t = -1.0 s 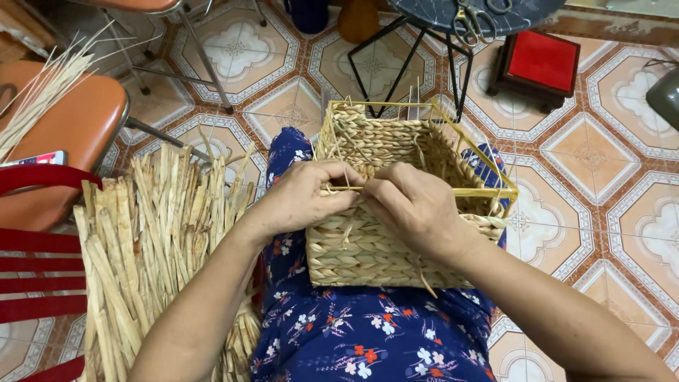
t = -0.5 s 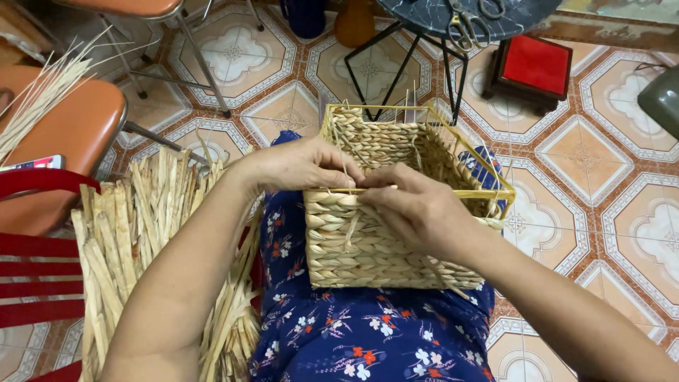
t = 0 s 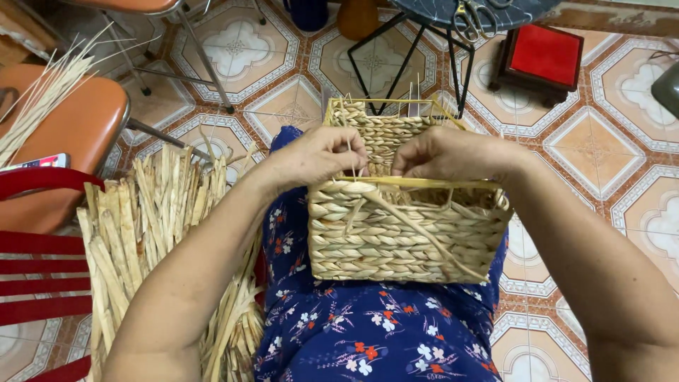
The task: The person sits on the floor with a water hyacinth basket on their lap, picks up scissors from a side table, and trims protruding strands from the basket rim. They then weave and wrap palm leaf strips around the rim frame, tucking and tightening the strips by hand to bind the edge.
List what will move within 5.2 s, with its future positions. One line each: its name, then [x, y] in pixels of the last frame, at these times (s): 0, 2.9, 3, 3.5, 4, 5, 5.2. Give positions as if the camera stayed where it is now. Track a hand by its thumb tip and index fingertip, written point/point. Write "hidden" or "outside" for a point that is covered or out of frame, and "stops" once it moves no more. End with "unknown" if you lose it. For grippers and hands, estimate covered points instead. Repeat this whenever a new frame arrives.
woven water hyacinth basket: [405, 196] [391, 198] [390, 196] [387, 199] [386, 198] [392, 194] [399, 193]
long wide palm leaf strip: hidden [496, 198] [458, 201] [443, 203] [451, 205] [457, 205] [463, 204]
narrow palm leaf strip: [419, 230] [369, 263] [370, 263] [361, 271] [359, 271] [355, 266] [365, 266]
left hand: [362, 161]/[363, 164] [367, 195]/[359, 176] [368, 194]/[358, 173] [353, 192]/[359, 174] [353, 197]/[358, 176] [365, 184]/[369, 162] [321, 125]/[329, 92]
right hand: [404, 183]/[395, 185] [627, 194]/[605, 210] [536, 216]/[528, 211] [448, 251]/[462, 254] [432, 254]/[447, 264] [381, 247]/[378, 190] [377, 251]/[378, 189]

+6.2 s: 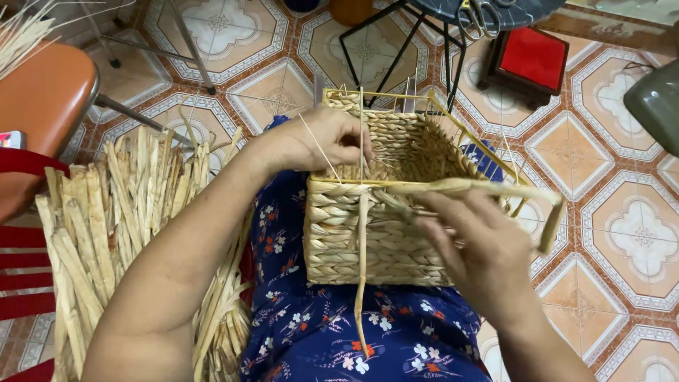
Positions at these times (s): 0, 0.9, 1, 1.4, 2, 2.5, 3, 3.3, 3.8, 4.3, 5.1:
long wide palm leaf strip: [483, 188] [434, 200] [453, 216] [423, 213] [330, 141] [347, 156] [276, 94] [296, 108] [313, 134] stops
narrow palm leaf strip: [362, 267] [362, 267] [362, 267] [362, 267] [362, 267] [362, 267] [385, 253] [390, 187] [372, 170] [388, 117] [362, 169]
left hand: [360, 163]/[370, 162] [365, 188]/[382, 188] [367, 187]/[376, 189] [350, 140]/[355, 140] [298, 93]/[314, 66] [343, 152]/[342, 151] [340, 147]/[352, 140] [350, 170]/[379, 167] [298, 159]/[298, 145] [351, 201]/[361, 174] [353, 196]/[361, 186]
right hand: [415, 219]/[420, 186] [448, 199]/[424, 176] [448, 192]/[418, 174] [467, 200]/[437, 173] [392, 207]/[395, 185] [387, 203]/[398, 181] [371, 238]/[389, 213] [397, 202]/[415, 197] [382, 167]/[384, 156] [388, 136]/[384, 116] [371, 164]/[362, 156]

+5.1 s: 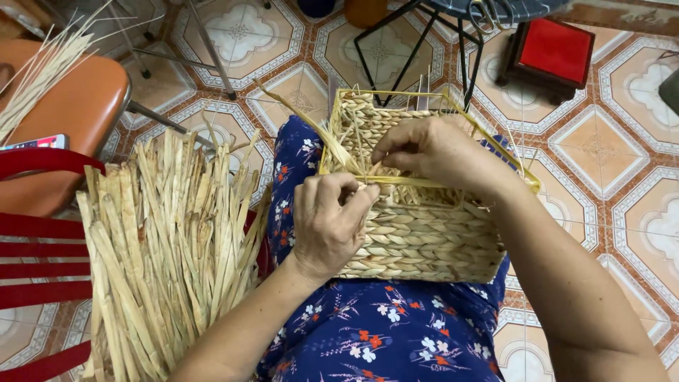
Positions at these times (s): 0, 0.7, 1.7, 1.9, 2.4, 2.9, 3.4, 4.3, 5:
woven water hyacinth basket: [416, 191] [419, 192] [418, 194] [420, 191] [406, 193] [395, 189] [401, 188] [404, 192] [405, 186]
narrow palm leaf strip: [376, 170] [379, 202] [381, 196] [382, 199] [425, 169] [396, 187] [370, 181] [363, 189] [351, 150]
left hand: [368, 198]/[375, 188] [377, 192]/[371, 182] [365, 220]/[355, 209] [378, 219]/[367, 202] [346, 170]/[294, 123] [342, 188]/[309, 154] [360, 189]/[352, 171] [349, 178]/[367, 176] [333, 136]/[336, 137]
right hand: [385, 165]/[375, 157] [383, 172]/[369, 168] [393, 193]/[399, 169] [386, 205]/[391, 179] [423, 186]/[423, 169] [410, 199]/[411, 192] [391, 203]/[376, 181] [378, 214]/[365, 191] [387, 196]/[387, 182]

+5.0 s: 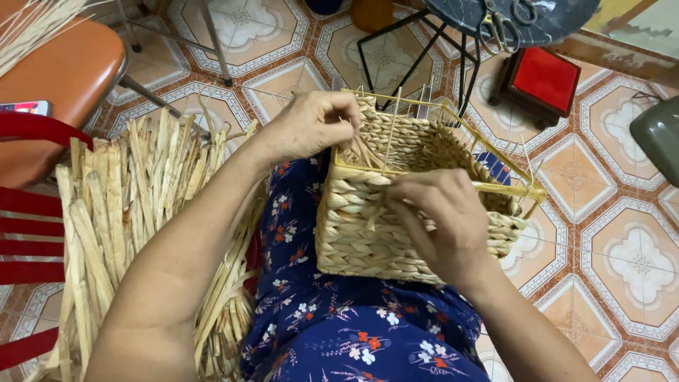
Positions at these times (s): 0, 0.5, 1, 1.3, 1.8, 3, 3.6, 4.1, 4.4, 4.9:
woven water hyacinth basket: [419, 191] [422, 195] [418, 198] [422, 202] [420, 199] [433, 174] [430, 170] [411, 188] [415, 189] [406, 186]
large scissors with black and yellow handles: [494, 21] [494, 21] [494, 21] [494, 21] [494, 21] [502, 22] [568, 52] [467, 213] [455, 212] [500, 218]
narrow palm leaf strip: [363, 151] [372, 165] [369, 163] [363, 180] [371, 171] hidden hidden hidden hidden hidden
left hand: [345, 134]/[347, 135] [354, 151]/[368, 147] [342, 149]/[351, 145] [352, 188]/[371, 156] [362, 178]/[362, 166] [354, 183]/[355, 194] [348, 169]/[337, 149] [371, 207]/[368, 190] [378, 205]/[374, 190] [280, 134]/[239, 89]
right hand: [398, 199]/[402, 186] [387, 166]/[391, 164] [387, 163]/[392, 164] [374, 196]/[377, 179] [382, 167]/[388, 168] [499, 58]/[510, 47] [547, 81]/[570, 30] [494, 242]/[482, 192] [476, 244]/[463, 190] [510, 266]/[509, 197]

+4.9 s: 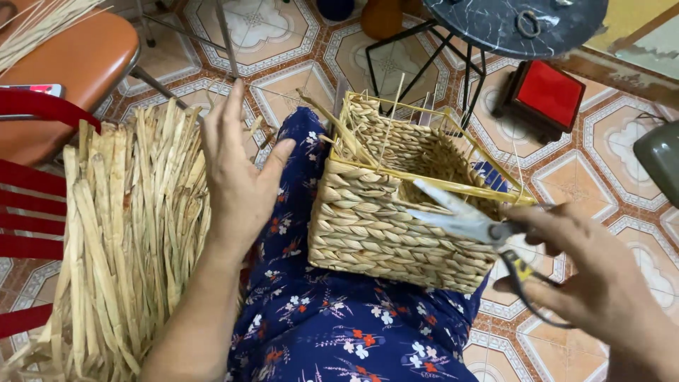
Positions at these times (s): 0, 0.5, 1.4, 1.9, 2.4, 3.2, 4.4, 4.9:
woven water hyacinth basket: [408, 195] [393, 203] [396, 199] [406, 194] [419, 200] [415, 203] [408, 193] [411, 192]
large scissors with black and yellow handles: [496, 231] [431, 179] [457, 182] [367, 244] [365, 219] [516, 272] [475, 301] [461, 296]
left hand: [291, 138]/[255, 93] [383, 143]/[384, 129] [333, 117]/[330, 84] [359, 181]/[362, 168] [369, 180]/[361, 170] [370, 154]/[359, 157] [449, 255]/[450, 247] [456, 264]/[458, 255]
right hand: [505, 280]/[508, 212] [451, 228]/[447, 164] [452, 227]/[462, 161] [397, 266]/[376, 215] [391, 240]/[372, 199] [473, 291]/[511, 264] [460, 319]/[490, 294] [455, 320]/[472, 289]

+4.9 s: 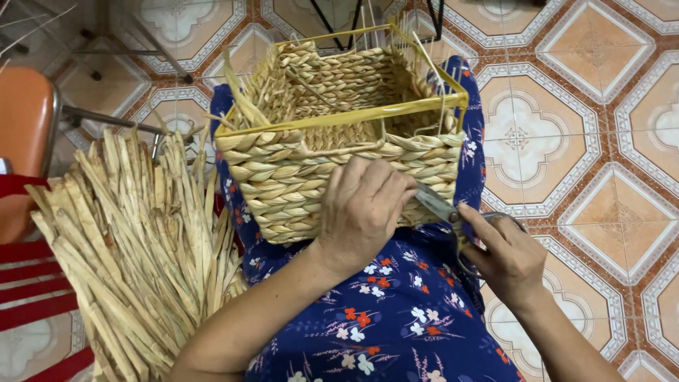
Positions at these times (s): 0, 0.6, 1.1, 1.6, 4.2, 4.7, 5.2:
large scissors with black and yellow handles: [454, 218] [462, 227] [438, 238] [431, 245] hidden hidden outside
left hand: [414, 194]/[409, 184] [395, 223]/[404, 213] [404, 225]/[398, 216] [367, 272]/[362, 264] [261, 161]/[242, 141] [124, 259]/[107, 266] [36, 239]/[12, 235]
right hand: [463, 241]/[463, 206] [477, 244]/[488, 212] [465, 254]/[455, 222] [469, 242]/[480, 212] unknown

